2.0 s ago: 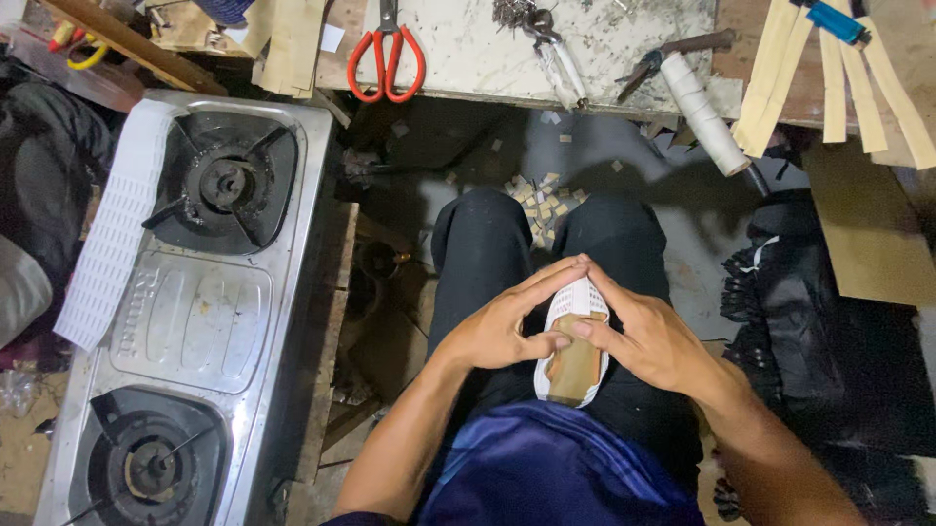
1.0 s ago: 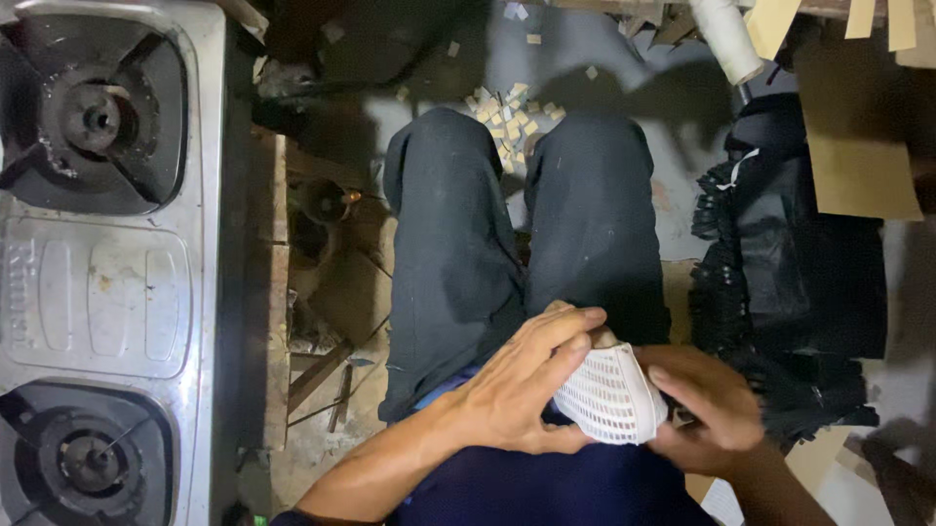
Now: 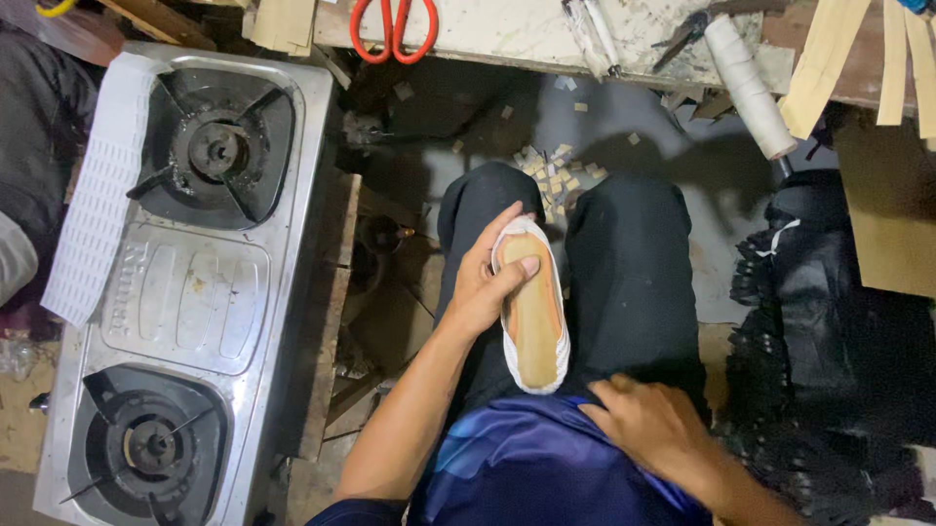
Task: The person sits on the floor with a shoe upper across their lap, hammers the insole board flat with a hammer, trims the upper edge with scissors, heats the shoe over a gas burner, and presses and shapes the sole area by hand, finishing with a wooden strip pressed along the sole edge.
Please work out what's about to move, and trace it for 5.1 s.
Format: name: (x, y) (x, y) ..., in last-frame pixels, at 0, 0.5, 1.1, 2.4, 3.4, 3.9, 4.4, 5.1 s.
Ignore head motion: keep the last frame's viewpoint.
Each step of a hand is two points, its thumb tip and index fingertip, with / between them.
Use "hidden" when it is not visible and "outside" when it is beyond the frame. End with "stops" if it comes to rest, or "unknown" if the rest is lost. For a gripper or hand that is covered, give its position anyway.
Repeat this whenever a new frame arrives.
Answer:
white mesh shoe upper on wooden last: (531, 307) (538, 314) (513, 325) (622, 444) (631, 432) (605, 390) (600, 366) (542, 317)
pincers with white-wrapped handles: (591, 29) (591, 29) outside (743, 427) (743, 414) (689, 385) (658, 124) (624, 276)
left hand: (530, 265)/(521, 207) (540, 281)/(529, 228) (523, 320)/(486, 257) (621, 489)/(673, 457) (630, 480)/(689, 449) (590, 433)/(635, 385) (601, 402)/(627, 348) (554, 294)/(540, 236)
right hand: (586, 415)/(596, 390) (646, 217)/(656, 184) outside (761, 439)/(685, 385) (766, 427)/(694, 367) (709, 384)/(665, 320) (669, 140)/(679, 142) (646, 279)/(621, 263)

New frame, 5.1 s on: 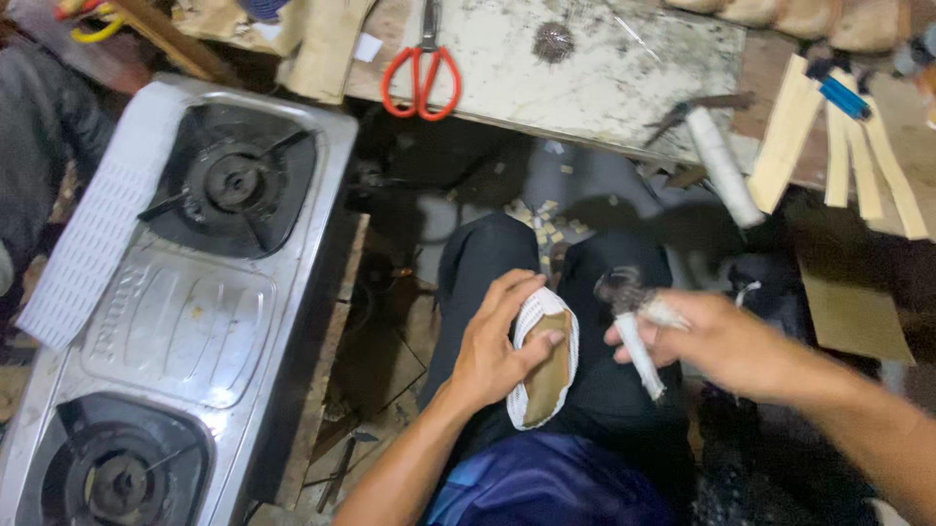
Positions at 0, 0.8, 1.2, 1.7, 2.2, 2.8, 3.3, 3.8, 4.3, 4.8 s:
white mesh shoe upper on wooden last: (543, 358) (562, 361) (599, 335) (566, 274) (567, 274) (577, 272) (573, 274) (570, 273) (575, 274) (568, 279)
pincers with white-wrapped handles: (636, 319) (612, 354) (659, 359) (580, 372) (562, 340) (566, 327) (605, 305) (609, 299) (632, 301) (626, 336)
left hand: (554, 336)/(542, 281) (583, 340)/(580, 285) (584, 391)/(566, 311) (513, 304)/(521, 260) (518, 326)/(532, 289) (541, 302)/(565, 273) (562, 294)/(577, 255) (574, 286)/(580, 249) (562, 288)/(582, 245) (525, 318)/(534, 259)
right hand: (638, 326)/(613, 311) (600, 360)/(587, 333) (648, 357)/(635, 360) (570, 384)/(557, 378) (573, 360)/(561, 310) (583, 343)/(579, 308) (610, 328)/(601, 297) (622, 322)/(619, 296) (622, 311)/(627, 303) (610, 338)/(615, 329)

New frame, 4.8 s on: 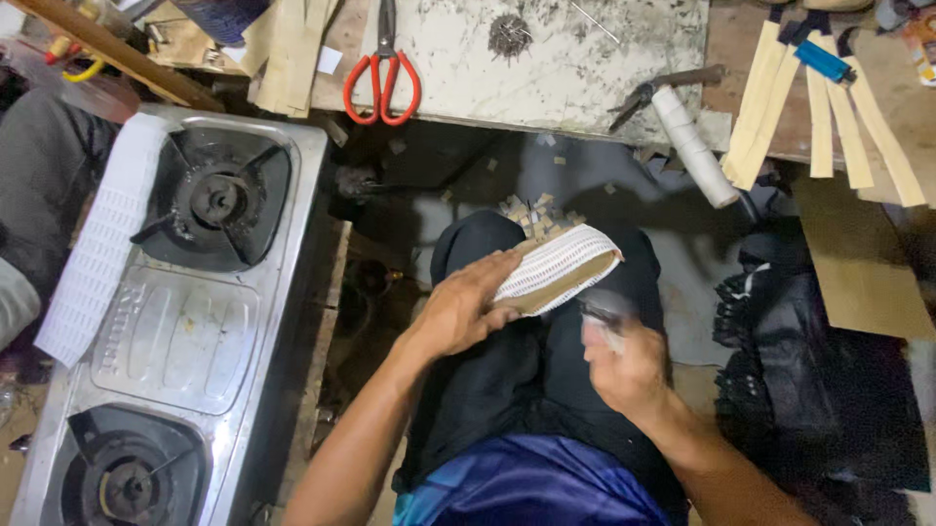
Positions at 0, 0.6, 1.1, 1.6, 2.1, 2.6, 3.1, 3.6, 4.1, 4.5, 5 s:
white mesh shoe upper on wooden last: (550, 272) (554, 268) (561, 268) (547, 245) (544, 265) (545, 275) (547, 276) (539, 280) (546, 277) (547, 276) (551, 287)
pincers with white-wrapped handles: (605, 327) (585, 331) (550, 372) (576, 351) (543, 335) (541, 349) (538, 347) (628, 264) (592, 94) (569, 353) (556, 355)
left hand: (509, 314)/(515, 254) (512, 313)/(519, 254) (581, 272)/(590, 217) (504, 271)/(489, 245) (504, 312)/(509, 275) (497, 331)/(513, 289) (497, 334)/(513, 293) (491, 327)/(510, 290) (498, 333)/(513, 292) (500, 327)/(516, 292) (507, 342)/(525, 312)
right hand: (590, 330)/(595, 320) (560, 326)/(563, 311) (546, 381)/(565, 380) (570, 363)/(558, 362) (539, 348)/(530, 326) (545, 369)/(535, 328) (534, 365)/(524, 333) (627, 285)/(611, 251) (592, 114)/(594, 94) (567, 363)/(555, 343) (557, 372)/(552, 332)

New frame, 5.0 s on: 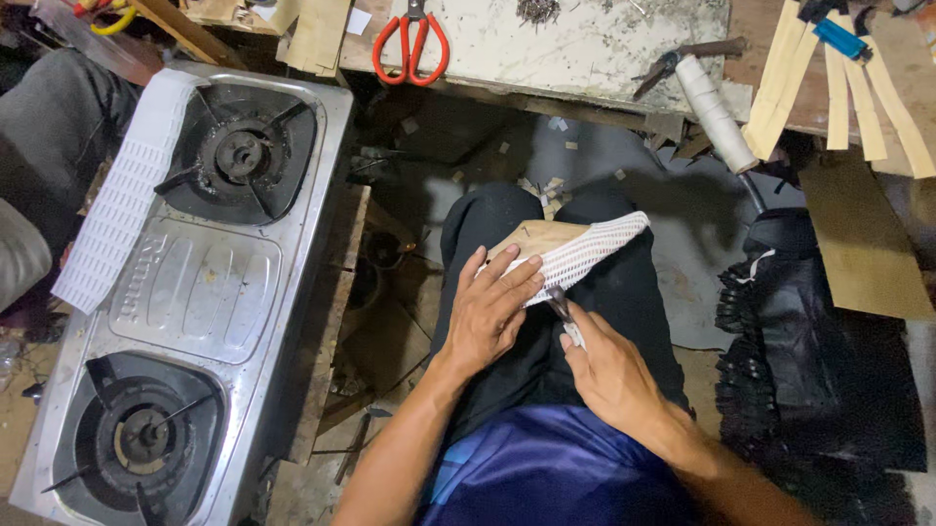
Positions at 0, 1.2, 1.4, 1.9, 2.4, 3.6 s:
white mesh shoe upper on wooden last: (567, 256) (570, 241) (578, 238) (585, 236) (580, 236) (578, 246)
pincers with white-wrapped handles: (569, 323) (587, 283) (606, 283) (606, 277) (613, 260) (590, 325)
left hand: (520, 311)/(541, 278) (530, 274)/(547, 234) (533, 265)/(551, 227) (542, 253)/(559, 222) (525, 260)/(542, 220) (503, 277)/(512, 251)
right hand: (570, 340)/(565, 301) (596, 306)/(599, 268) (607, 302)/(608, 271) (595, 283)/(605, 280) (604, 268)/(609, 267) (572, 324)/(568, 301)

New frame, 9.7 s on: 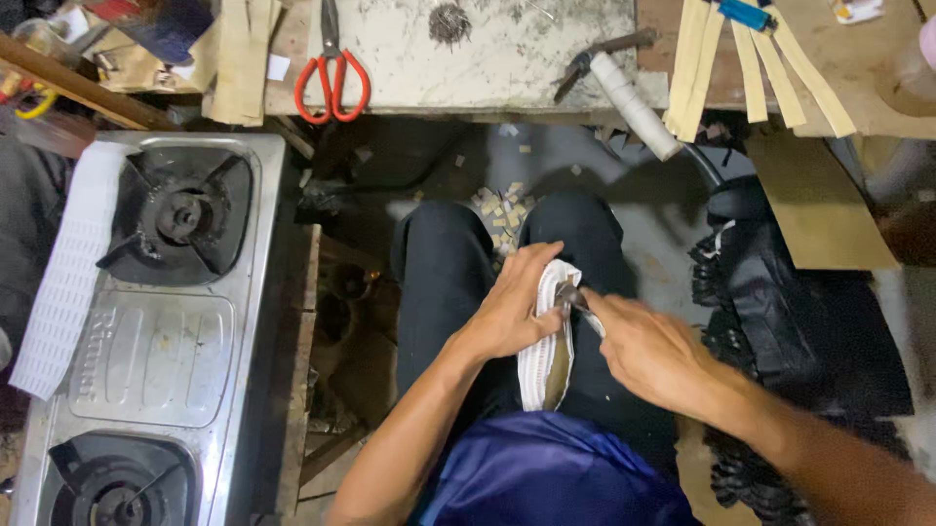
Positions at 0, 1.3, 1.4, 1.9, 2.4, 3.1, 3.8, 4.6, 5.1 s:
pincers with white-wrapped handles: (588, 313) (592, 321) (598, 326) (590, 326) (586, 338) (584, 344) (586, 333) (591, 353) (562, 327)
left hand: (558, 317)/(557, 245) (562, 293)/(576, 248) (564, 296)/(574, 251) (558, 298)/(572, 265) (557, 302)/(573, 275) (554, 294)/(558, 280) (530, 283)/(546, 273) (513, 255)/(536, 266) (508, 255)/(531, 265)
right hand: (605, 339)/(584, 289) (595, 344)/(596, 287) (596, 338)/(601, 286) (590, 345)/(594, 290) (592, 360)/(597, 310) (579, 353)/(584, 319) (587, 357)/(579, 328) (571, 345)/(588, 320) (562, 341)/(580, 345)

